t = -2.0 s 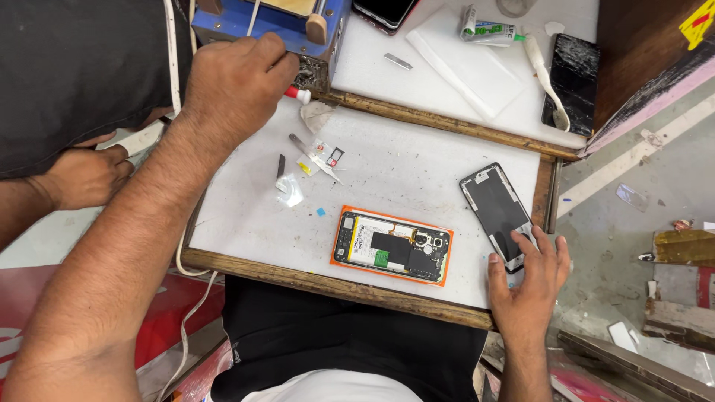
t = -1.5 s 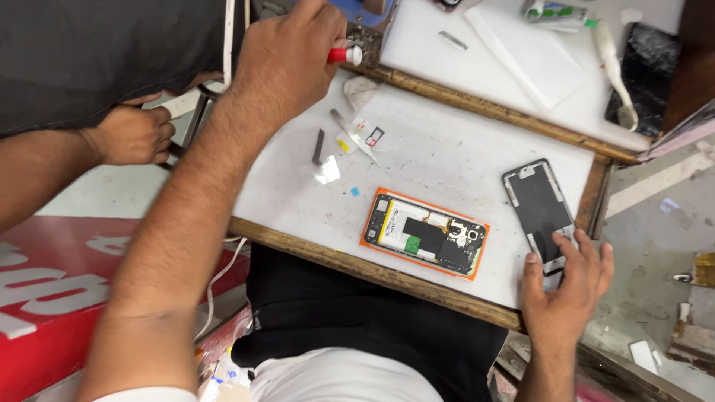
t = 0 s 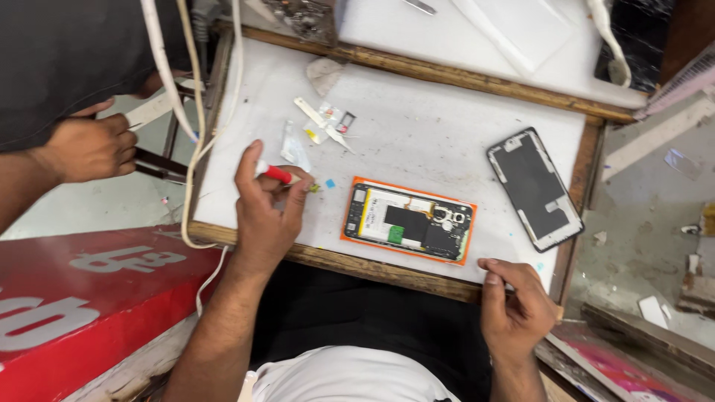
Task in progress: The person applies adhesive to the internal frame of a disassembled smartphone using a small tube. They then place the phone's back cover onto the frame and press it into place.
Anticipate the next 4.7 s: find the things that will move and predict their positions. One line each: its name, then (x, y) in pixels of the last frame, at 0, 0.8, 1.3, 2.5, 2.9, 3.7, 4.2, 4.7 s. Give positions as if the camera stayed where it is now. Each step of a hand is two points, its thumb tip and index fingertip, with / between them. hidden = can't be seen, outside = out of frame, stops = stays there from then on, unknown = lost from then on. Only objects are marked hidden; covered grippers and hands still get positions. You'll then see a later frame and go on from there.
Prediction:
red precision screwdriver with white cap: (281, 175) (420, 246) (428, 265) (468, 222) (471, 224) (485, 234) (494, 242) (492, 240)
left hand: (303, 182)/(259, 146) (446, 267)/(415, 219) (453, 286)/(432, 241) (477, 235)/(474, 209) (474, 238)/(478, 214) (483, 244)/(524, 238) (494, 264)/(544, 253) (493, 263)/(541, 249)
right hand: (495, 268)/(492, 261) (451, 273)/(465, 258) (454, 276)/(463, 272) (491, 262)/(500, 241) (490, 262)/(499, 241) (488, 261)/(496, 248) (457, 265)/(472, 253) (455, 265)/(470, 260)

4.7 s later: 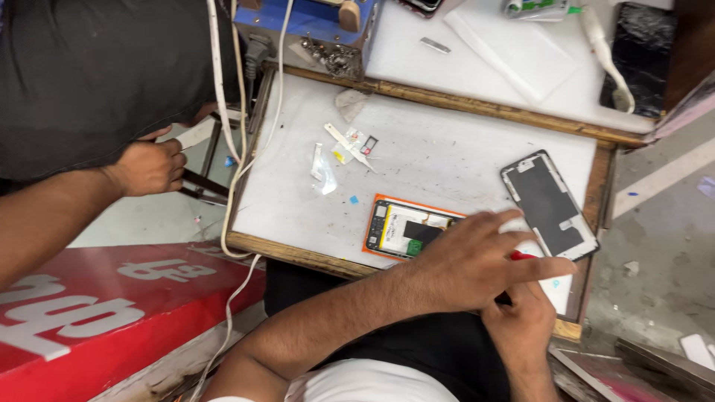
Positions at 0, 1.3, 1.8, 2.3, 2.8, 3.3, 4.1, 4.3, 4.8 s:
red precision screwdriver with white cap: (517, 257) (526, 253) (361, 185) (356, 213) (314, 199) (324, 146) (441, 239) (456, 249) (475, 273)
left hand: (518, 280)/(566, 265) (516, 269)/(567, 262) (365, 191)/(370, 162) (354, 219)/(350, 210) (323, 204)/(319, 189) (336, 153)/(306, 113) (457, 254)/(440, 209) (469, 264)/(456, 220) (485, 286)/(483, 254)
right hand: (480, 285)/(495, 280) (503, 276)/(511, 267) (500, 279)/(501, 270) (501, 279)/(503, 270) (505, 277)/(505, 268) (512, 275)/(512, 264) (487, 287)/(500, 269) (482, 284)/(492, 269) (484, 284)/(488, 276)

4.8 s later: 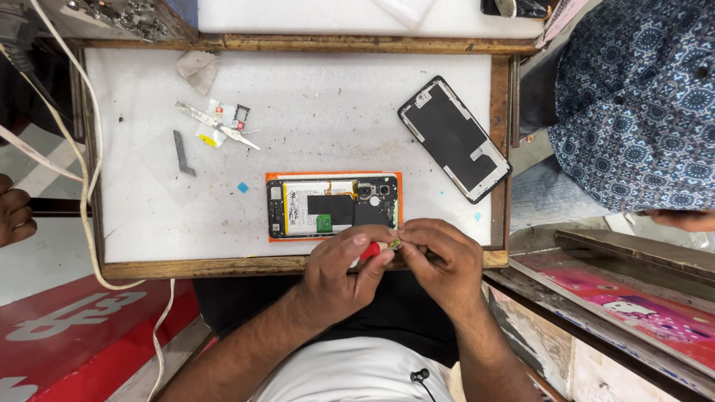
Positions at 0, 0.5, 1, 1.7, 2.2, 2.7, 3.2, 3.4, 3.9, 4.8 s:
red precision screwdriver with white cap: (371, 251) (359, 245) (370, 254) (350, 188) hidden hidden hidden hidden (381, 177) (112, 197)
left hand: (391, 257)/(367, 232) (386, 253)/(350, 226) (395, 258)/(361, 237) (372, 189)/(345, 164) (385, 188)/(389, 170) (388, 198)/(419, 171) (397, 192)/(427, 162) (398, 198)/(415, 170) (399, 205)/(424, 174) (142, 192)/(56, 178)
right hand: (402, 244)/(403, 235) (403, 244)/(406, 237) (401, 244)/(406, 237) (406, 239)/(416, 211) (410, 234)/(414, 213) (411, 236)/(411, 219) (415, 233)/(413, 219) (412, 232)/(412, 219) (414, 227)/(414, 216) (413, 233)/(410, 221)

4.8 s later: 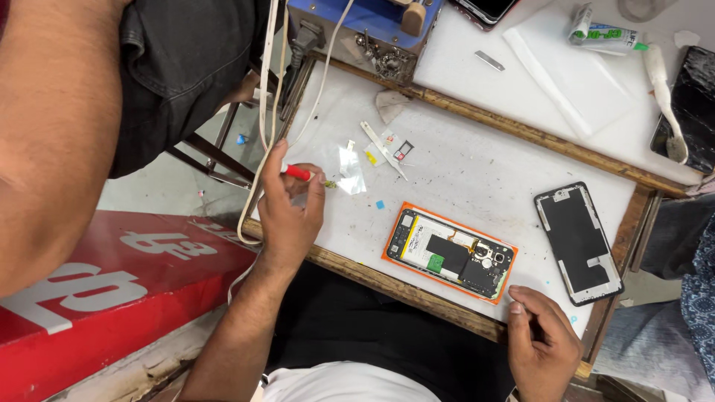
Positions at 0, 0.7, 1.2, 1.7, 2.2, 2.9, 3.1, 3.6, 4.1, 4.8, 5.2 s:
red precision screwdriver with white cap: (301, 173) (282, 172) (285, 179) (458, 266) (488, 296) (506, 327) (506, 329) (511, 324) (467, 266) (508, 270) hidden
left hand: (317, 177)/(281, 146) (304, 173)/(263, 146) (310, 182)/(264, 153) (473, 287)/(458, 237) (501, 314)/(501, 280) (514, 329)/(532, 331) (515, 335)/(533, 334) (518, 323)/(535, 324) (478, 273)/(477, 246) (514, 282)/(536, 272) (516, 289)/(572, 287)
right hand: (516, 303)/(518, 291) (514, 302)/(515, 292) (515, 304)/(516, 293) (493, 315)/(508, 297) (503, 313)/(510, 308) (500, 318)/(508, 310) (503, 319)/(508, 311) (501, 316)/(508, 306) (562, 318)/(557, 306) (567, 322)/(566, 316) (543, 313)/(543, 301)

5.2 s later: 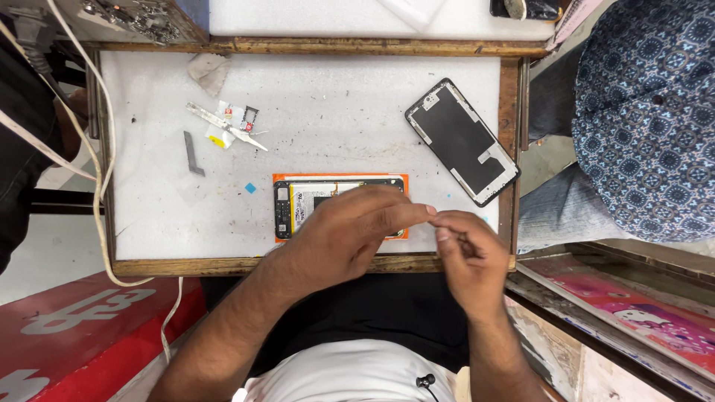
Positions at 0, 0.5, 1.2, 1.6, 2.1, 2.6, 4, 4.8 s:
red precision screwdriver with white cap: hidden hidden hidden hidden hidden (141, 155) (112, 191) (334, 222)
left hand: (390, 225)/(428, 207) (395, 228)/(419, 202) (393, 233)/(414, 210) (394, 241)/(414, 222) (385, 235)/(395, 204) (167, 171)/(123, 130) (140, 185)/(80, 175) (354, 231)/(324, 191)
right hand: (440, 230)/(437, 218) (399, 244)/(412, 211) (404, 242)/(413, 224) (399, 242)/(406, 233) (396, 240)/(404, 224) (392, 240)/(397, 229) (393, 239)/(397, 229) (392, 255)/(398, 232)

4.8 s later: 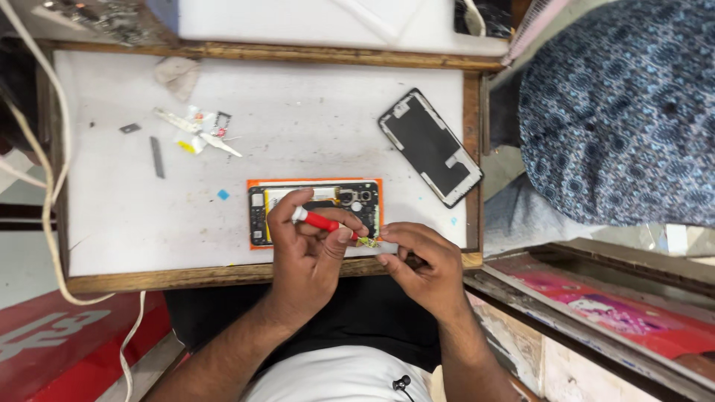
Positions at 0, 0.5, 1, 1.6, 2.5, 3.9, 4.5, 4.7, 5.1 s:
red precision screwdriver with white cap: (326, 223) (346, 244) (368, 259) (338, 213) (350, 203) hidden hidden hidden hidden
left hand: (346, 232)/(316, 194) (364, 251)/(338, 221) (381, 269)/(366, 255) (361, 218)/(333, 198) (365, 209)/(350, 185) (373, 221)/(409, 195) (383, 200)/(406, 181) (385, 211)/(405, 186) (382, 219)/(416, 195)
right hand: (379, 256)/(385, 233) (383, 251)/(385, 242) (382, 251)/(384, 244) (383, 251)/(400, 217) (404, 240)/(404, 219) (413, 231)/(408, 216) (404, 233)/(403, 219) (406, 230)/(402, 216) (407, 228)/(402, 215)

